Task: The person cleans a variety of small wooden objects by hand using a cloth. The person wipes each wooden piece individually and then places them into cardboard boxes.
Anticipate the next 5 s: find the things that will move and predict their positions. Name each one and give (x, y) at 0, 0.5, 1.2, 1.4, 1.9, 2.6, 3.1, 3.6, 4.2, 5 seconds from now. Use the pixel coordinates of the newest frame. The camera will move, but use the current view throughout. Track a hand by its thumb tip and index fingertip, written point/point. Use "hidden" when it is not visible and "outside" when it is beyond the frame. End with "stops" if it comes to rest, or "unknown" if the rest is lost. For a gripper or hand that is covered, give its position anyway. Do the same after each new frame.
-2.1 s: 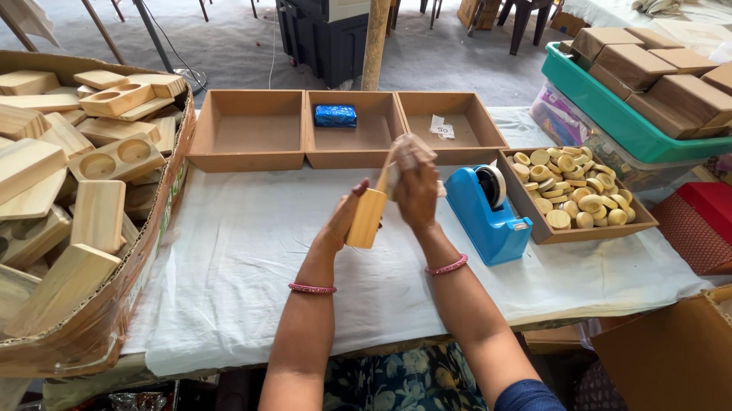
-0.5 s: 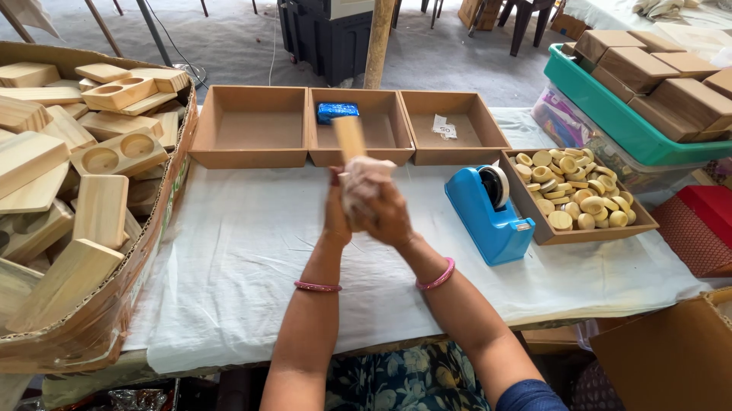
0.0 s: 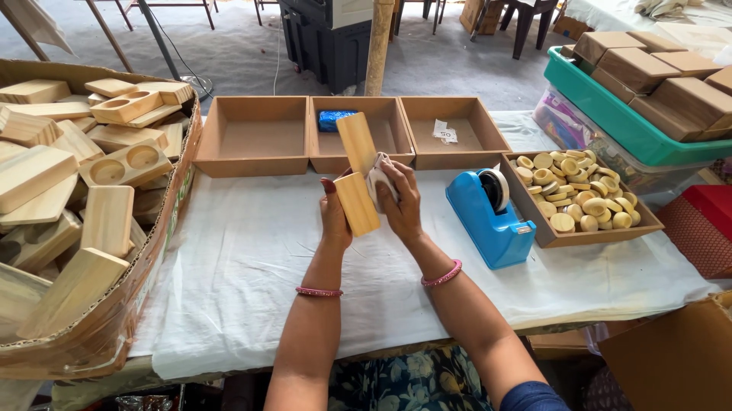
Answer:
wooden two-well box with swivel lid: (358, 179) (367, 175) (320, 168) (322, 168) (354, 181) (348, 177) (374, 210) (372, 223) (337, 175) (372, 201)
pale pink wiping cloth: (382, 177) (373, 186) (344, 199) (344, 198) (366, 198) (360, 194) (403, 160) (394, 175) (366, 187) (402, 162)
left hand: (322, 179)/(355, 169) (345, 177)/(346, 166) (326, 178)/(318, 164) (316, 178)/(318, 166) (348, 180)/(351, 168) (339, 178)/(352, 175) (376, 200)/(376, 183) (374, 212)/(374, 188) (332, 178)/(332, 166) (377, 213)/(373, 181)
right hand: (380, 183)/(381, 163) (368, 190)/(369, 170) (350, 223)/(337, 205) (346, 221)/(338, 198) (362, 207)/(358, 185) (360, 206)/(353, 190) (400, 186)/(390, 164) (384, 196)/(379, 178) (357, 218)/(351, 211) (400, 186)/(392, 166)

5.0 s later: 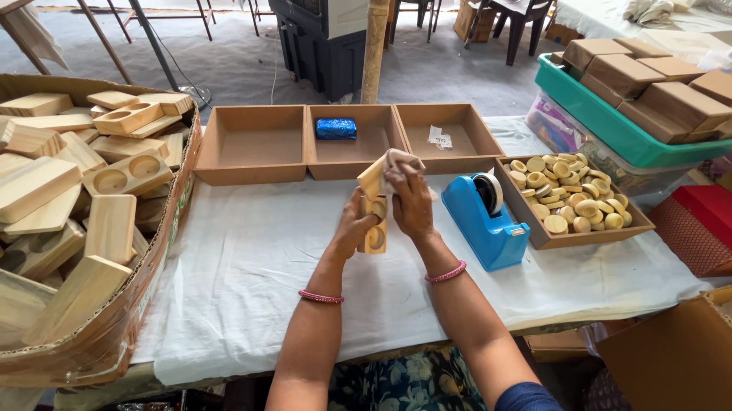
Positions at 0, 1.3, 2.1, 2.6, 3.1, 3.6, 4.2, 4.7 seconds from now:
wooden two-well box with swivel lid: (373, 205) (356, 194) (351, 186) (328, 181) (350, 188) (351, 193) (309, 189) (351, 183)
pale pink wiping cloth: (400, 167) (368, 188) (369, 192) (346, 209) (365, 193) (370, 197) (360, 213) (361, 182)
left hand: (378, 217)/(373, 186) (350, 189)/(353, 178) (338, 182)/(346, 172) (302, 184)/(325, 178) (330, 182)/(339, 185) (334, 183)/(338, 187) (284, 186)/(294, 180) (338, 186)/(358, 184)
right hand: (400, 190)/(391, 170) (374, 207)/(367, 188) (364, 211)/(356, 200) (353, 225)/(344, 211) (365, 203)/(366, 177) (374, 202)/(367, 183) (375, 217)/(361, 207) (359, 198)/(363, 170)

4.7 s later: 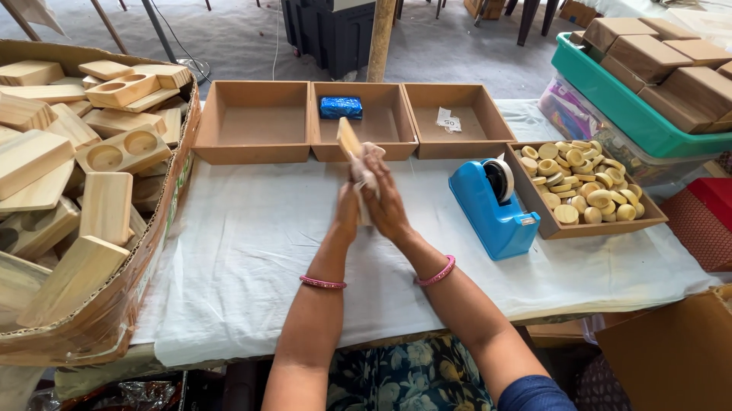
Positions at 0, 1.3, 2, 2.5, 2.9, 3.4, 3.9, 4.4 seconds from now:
wooden two-well box with swivel lid: (356, 169) (322, 172) (355, 175) (368, 210) (375, 198) (364, 188) (367, 193) (373, 209)
pale pink wiping cloth: (366, 168) (355, 204) (369, 181) (381, 156) (406, 149) (397, 155) stops
left hand: (343, 172)/(363, 171) (307, 172)/(311, 165) (343, 170)/(357, 171) (364, 179)/(377, 171) (378, 185)/(383, 177) (355, 177)/(365, 173) (358, 177)/(370, 175) (375, 184)/(384, 180)
right hand: (364, 185)/(368, 156) (349, 207)/(347, 188) (367, 203)/(360, 183) (375, 182)/(374, 154) (398, 167)/(399, 145) (389, 174)/(390, 152) (377, 180)/(376, 160) (381, 183)/(381, 158)

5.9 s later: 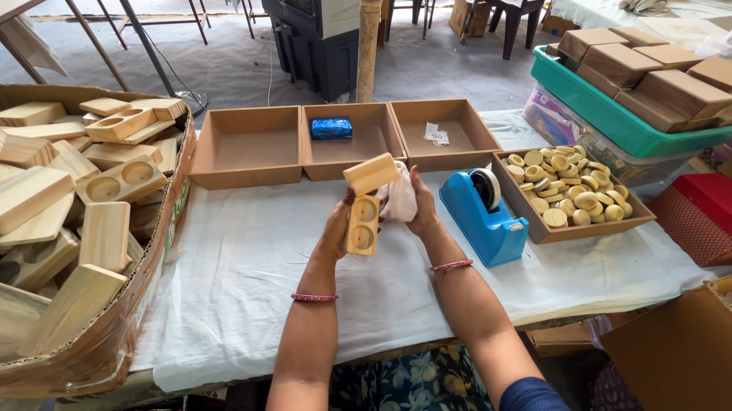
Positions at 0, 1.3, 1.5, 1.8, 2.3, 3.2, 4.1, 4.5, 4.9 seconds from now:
wooden two-well box with swivel lid: (366, 203) (347, 184) (357, 197) (364, 194) (353, 184) (357, 188) (362, 192) (312, 183) (360, 197)
pale pink wiping cloth: (399, 194) (392, 158) (389, 168) (412, 185) (364, 200) (366, 208) (398, 171) (351, 204) (367, 202)
left hand: (348, 187)/(375, 188) (343, 191)/(340, 178) (360, 199)/(363, 181) (362, 205)/(367, 181) (332, 184)/(354, 186) (345, 185)/(351, 173) (349, 187)/(359, 179) (296, 186)/(299, 175) (349, 186)/(358, 175)
right hand: (402, 172)/(396, 166) (405, 185)/(395, 162) (393, 193)/(382, 161) (427, 163)/(406, 160) (367, 213)/(366, 205) (369, 215)/(360, 196) (399, 174)/(403, 167) (358, 217)/(357, 204) (363, 205)/(361, 189)

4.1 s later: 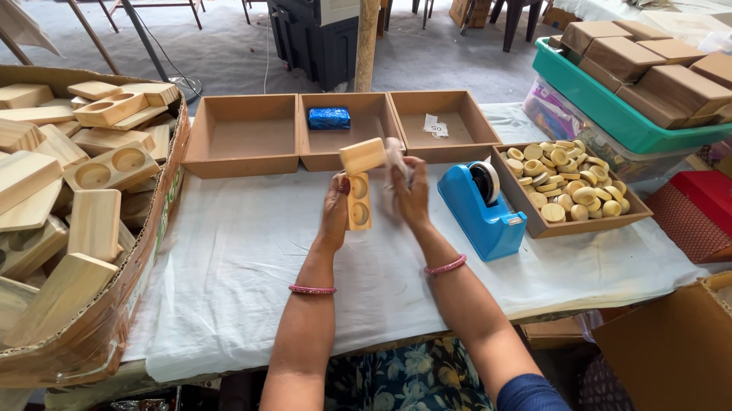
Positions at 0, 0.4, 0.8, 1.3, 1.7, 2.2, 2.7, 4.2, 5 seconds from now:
wooden two-well box with swivel lid: (359, 184) (308, 174) (357, 188) (319, 170) (335, 176) (352, 185) (349, 184) (343, 175) (346, 167)
pale pink wiping cloth: (396, 162) (348, 196) (364, 194) (338, 196) (347, 206) (382, 182) (366, 189) (380, 163) (354, 187)
left hand: (346, 179)/(357, 170) (292, 177)/(295, 165) (346, 178)/(355, 166) (310, 179)/(319, 168) (325, 177)/(325, 161) (338, 177)/(352, 179) (335, 177)/(348, 177) (321, 174)/(330, 172) (324, 177)/(338, 172)
right hand: (397, 166)/(401, 159) (355, 209)/(354, 196) (360, 196)/(358, 180) (345, 224)/(331, 214) (346, 226)/(339, 210) (361, 206)/(357, 203) (370, 186)/(375, 177) (377, 194)/(375, 189) (345, 214)/(341, 205)

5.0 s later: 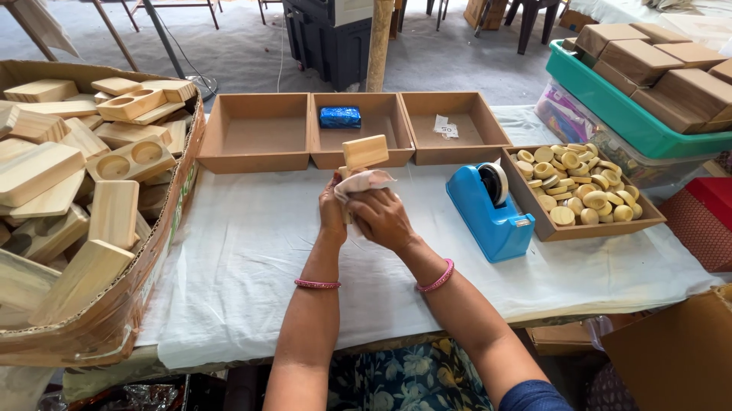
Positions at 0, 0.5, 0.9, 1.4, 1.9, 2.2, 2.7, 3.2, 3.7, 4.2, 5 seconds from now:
wooden two-well box with swivel lid: (356, 167) (361, 187) (364, 190) (364, 193) (374, 193) (363, 176) (359, 185) (337, 171) (351, 179) (345, 173) (361, 185)
pale pink wiping cloth: (363, 186) (381, 163) (393, 166) (386, 172) (410, 158) (381, 173) (367, 198) (372, 185) (376, 207) (361, 197) (372, 212)
left hand: (333, 176)/(347, 171) (342, 177)/(356, 175) (345, 176)/(364, 180) (352, 179)/(365, 183) (363, 180)/(375, 186) (346, 176)/(361, 175) (349, 179)/(353, 168) (313, 174)/(332, 164) (327, 174)/(339, 171) (334, 178)/(344, 174) (352, 177)/(352, 176)
right hand: (353, 213)/(350, 204) (379, 191)/(370, 183) (387, 183)/(380, 168) (377, 188)/(371, 168) (403, 174)/(399, 151) (380, 191)/(376, 175) (372, 200)/(371, 180) (378, 198)/(372, 183) (383, 193)/(377, 182) (367, 211)/(359, 199) (368, 199)/(368, 189)

